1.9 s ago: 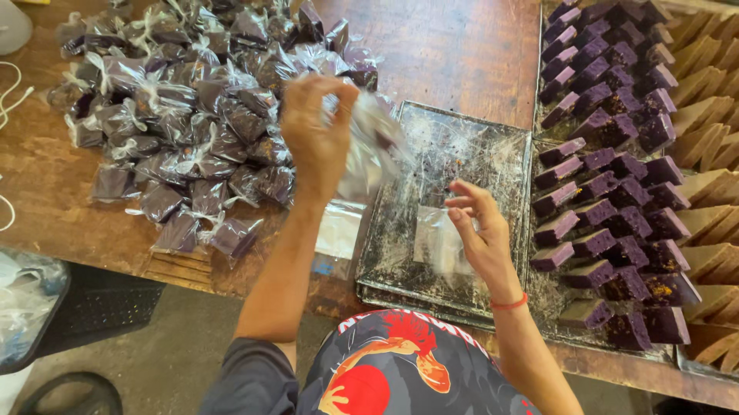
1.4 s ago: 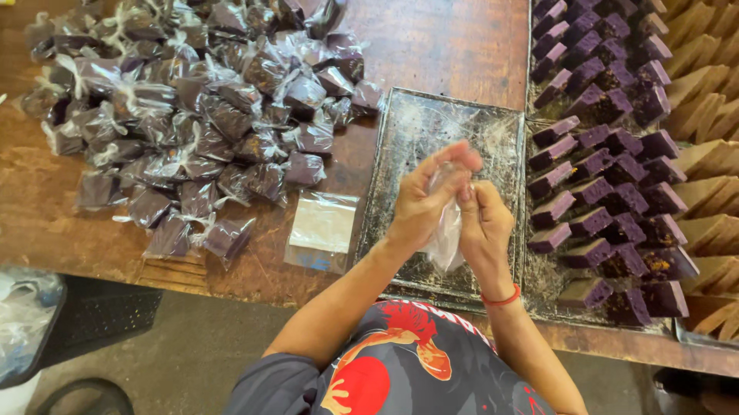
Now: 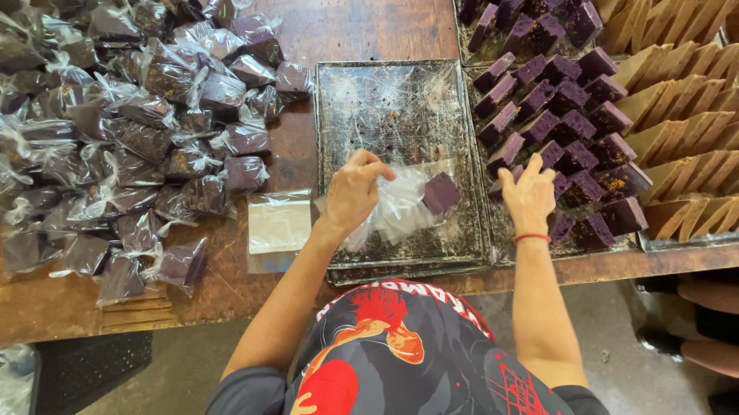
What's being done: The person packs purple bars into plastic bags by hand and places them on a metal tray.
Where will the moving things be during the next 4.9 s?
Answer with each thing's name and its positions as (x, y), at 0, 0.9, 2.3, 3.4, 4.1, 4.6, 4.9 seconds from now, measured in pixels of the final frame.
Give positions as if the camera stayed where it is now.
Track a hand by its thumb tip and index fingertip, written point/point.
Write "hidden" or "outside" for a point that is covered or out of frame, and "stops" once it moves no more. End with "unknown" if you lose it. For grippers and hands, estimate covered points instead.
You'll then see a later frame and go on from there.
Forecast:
bunch of clear plastic bags: (381, 213) (382, 220) (345, 201) (366, 214) (404, 202) (382, 213) (384, 211)
purple bar: (508, 182) (411, 156) (389, 115) (388, 179) hidden hidden hidden
clear plastic bag: (406, 188) (404, 176) (391, 110) (390, 174) hidden hidden hidden
left hand: (373, 177)/(389, 176) (393, 162)/(405, 118) (379, 125)/(370, 131) (383, 147)/(382, 151) (416, 140)/(413, 116) (394, 147)/(397, 141) (389, 145)/(391, 141)
right hand: (503, 171)/(539, 155) (419, 170)/(419, 138) (412, 146)/(411, 142) (405, 163)/(404, 159) (416, 156)/(410, 146) (476, 127)/(474, 133) (461, 144)/(472, 135)

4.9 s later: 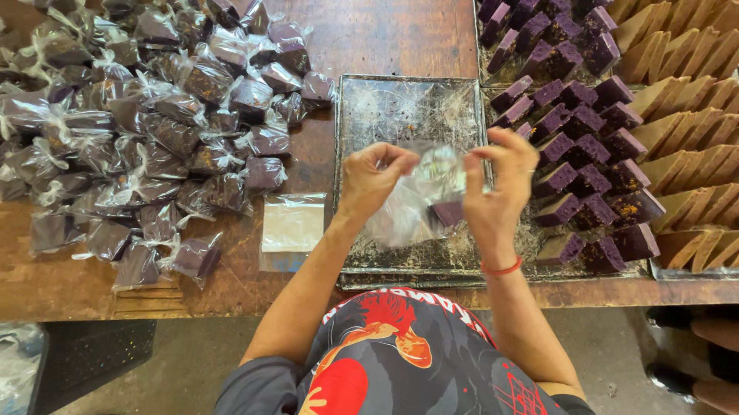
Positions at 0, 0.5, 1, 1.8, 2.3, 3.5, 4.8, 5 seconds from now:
bunch of clear plastic bags: (396, 217) (424, 226) (413, 231) (407, 218) (398, 233) (400, 234) (372, 252) (374, 259)
purple bar: (521, 174) (521, 174) (521, 174) (521, 174) (521, 174) (441, 173) (391, 212) (411, 217)
clear plastic bag: (440, 173) (421, 163) (438, 174) (434, 191) (442, 196) (422, 172) (397, 208) (417, 211)
left hand: (405, 154)/(408, 151) (427, 167)/(432, 161) (428, 172)/(433, 162) (432, 182)/(436, 172) (425, 190)/(437, 173) (429, 187)/(452, 149) (395, 173)/(404, 180) (414, 202)/(414, 197)
right hand: (475, 156)/(487, 148) (450, 169)/(446, 161) (447, 167)/(450, 170) (454, 185)/(452, 188) (464, 191)/(470, 166) (434, 172)/(439, 153) (414, 192)/(408, 183) (420, 180)/(411, 177)

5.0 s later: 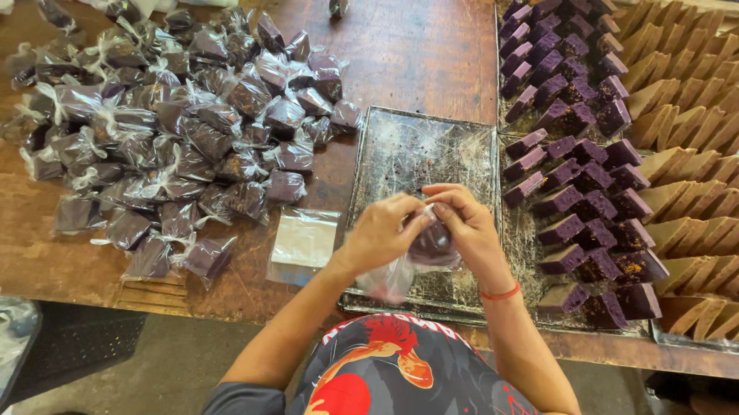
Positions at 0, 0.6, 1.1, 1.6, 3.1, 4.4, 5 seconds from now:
bunch of clear plastic bags: (387, 277) (402, 275) (387, 279) (350, 209) (406, 254) (415, 254) (402, 260)
purple bar: (432, 237) (424, 225) (412, 242) (281, 74) hidden hidden hidden
purple bar: (562, 299) (562, 299) (562, 299) (562, 299) (562, 299) (562, 299) (560, 278)
clear plastic bag: (432, 235) (425, 223) (414, 237) (282, 74) hidden hidden hidden
clear plastic bag: hidden hidden hidden hidden (458, 221) (434, 210) (429, 203)
left hand: (431, 227)/(431, 222) (422, 210)/(424, 208) (412, 222)/(412, 221) (369, 160)/(340, 123) (428, 205)/(427, 206) (426, 213)/(429, 203) (410, 208)/(420, 185)
right hand: (437, 206)/(429, 203) (437, 219)/(436, 202) (423, 235)/(427, 235) (419, 237)/(415, 220) (436, 213)/(465, 188) (547, 262)/(574, 257) (548, 283)/(573, 274)

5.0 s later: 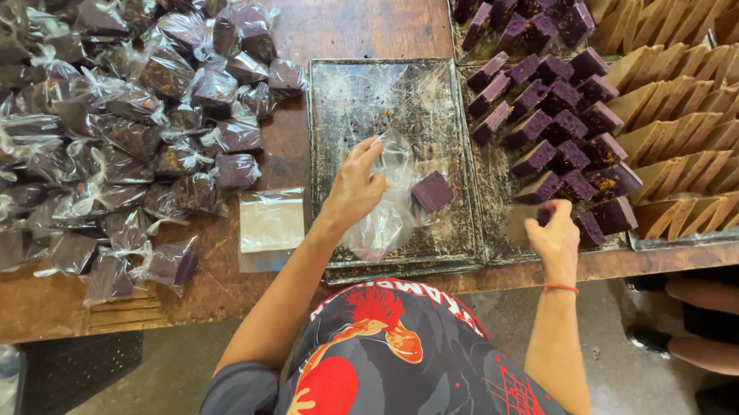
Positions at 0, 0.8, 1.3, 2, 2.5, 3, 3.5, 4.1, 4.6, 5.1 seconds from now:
bunch of clear plastic bags: (376, 227) (377, 227) (377, 231) (341, 208) (350, 209) (367, 235) (385, 230) (253, 135) (292, 230) (307, 202)
purple bar: (540, 216) (412, 171) (408, 159) (392, 187) (388, 177) (405, 200) (393, 187) (363, 178) (381, 169) (221, 10)
clear plastic bag: (395, 161) (408, 172) (406, 178) (388, 172) (388, 175) (404, 194) (393, 181) (363, 175) (381, 169) (223, 15)
left hand: (376, 171)/(382, 143) (401, 169)/(409, 135) (394, 180)/(411, 135) (374, 176)/(371, 141) (368, 155)/(365, 139) (395, 186)/(389, 179) (388, 165)/(392, 167) (195, 62)/(196, 76) (272, 204)/(246, 179) (281, 183)/(285, 149)
right hand: (529, 220)/(553, 208) (419, 185)/(420, 153) (402, 159)/(411, 147) (407, 162)/(403, 166) (413, 157)/(412, 157) (398, 163)/(390, 157) (396, 177)/(391, 162) (404, 153)/(399, 141) (379, 181)/(371, 144) (330, 102)/(319, 83)

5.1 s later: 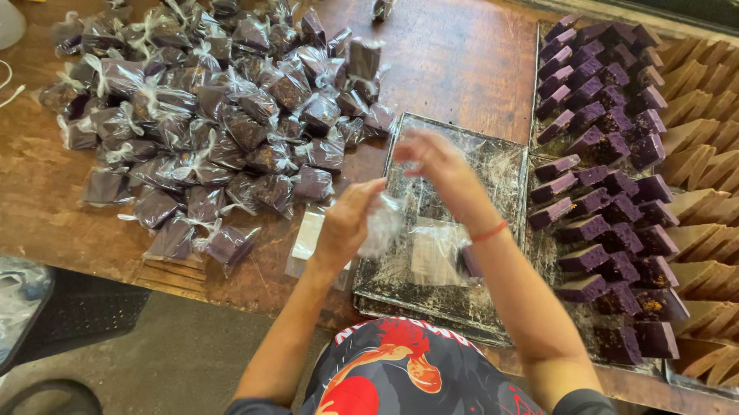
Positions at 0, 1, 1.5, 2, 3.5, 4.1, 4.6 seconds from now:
bunch of clear plastic bags: (376, 225) (433, 234) (454, 233) (462, 263) (424, 249) (441, 262) (435, 263)
purple bar: (582, 289) (582, 289) (582, 289) (582, 289) (581, 286) (489, 220) (478, 211)
clear plastic bag: hidden (471, 184) (488, 184) (479, 230) (468, 204) (468, 228) (463, 227)
left hand: (359, 203)/(375, 175) (428, 189)/(430, 178) (453, 189)/(456, 186) (457, 217)/(460, 220) (444, 206)/(455, 182) (472, 220)/(487, 190) (459, 221)/(488, 186)
right hand: (422, 148)/(413, 131) (506, 186)/(494, 198) (526, 199)/(519, 200) (495, 220)/(493, 221) (583, 282)/(605, 279) (478, 237)/(491, 213) (474, 216)/(479, 204)

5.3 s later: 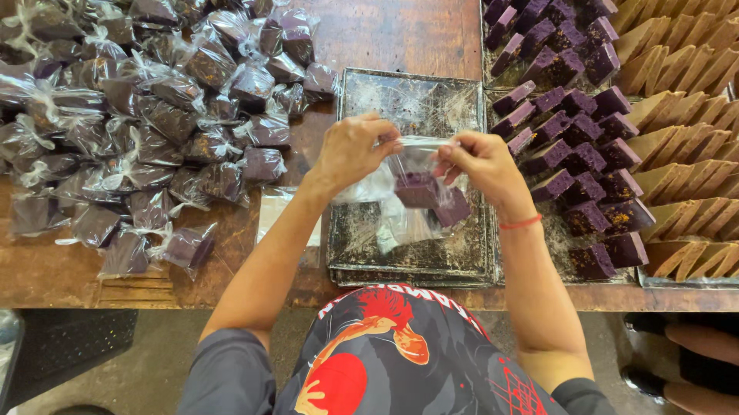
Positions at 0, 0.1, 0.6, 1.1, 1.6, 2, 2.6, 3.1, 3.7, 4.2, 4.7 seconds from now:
bunch of clear plastic bags: (364, 187) (363, 183) (369, 202) (352, 179) (404, 221) (383, 208) (322, 100) (410, 192) (406, 202) (418, 206) (395, 190)
purple bar: (417, 189) (411, 172) (398, 149) (408, 187) (404, 191) (389, 152) (257, 39) hidden hidden hidden hidden
clear plastic bag: (417, 171) (415, 162) (401, 142) (410, 181) (409, 188) (392, 152) (270, 39) hidden hidden hidden hidden
clear plastic bag: hidden hidden hidden hidden hidden hidden hidden hidden (423, 158) (436, 136) (411, 147)
left hand: (402, 147)/(399, 133) (403, 143)/(395, 141) (391, 133)/(384, 137) (412, 151)/(407, 148) (408, 163)/(408, 164) (380, 151)/(380, 152) (290, 47)/(275, 36) (417, 144)/(405, 121) (409, 144)/(409, 131) (415, 156)/(411, 145) (391, 144)/(387, 142)
right hand: (441, 148)/(435, 154) (444, 146)/(441, 150) (419, 164)/(418, 156) (418, 150)/(411, 146) (415, 175)/(415, 162) (403, 169)/(407, 158) (416, 182)/(414, 165) (428, 151)/(425, 147) (435, 149)/(434, 149) (456, 148)/(461, 154) (439, 155)/(469, 133)

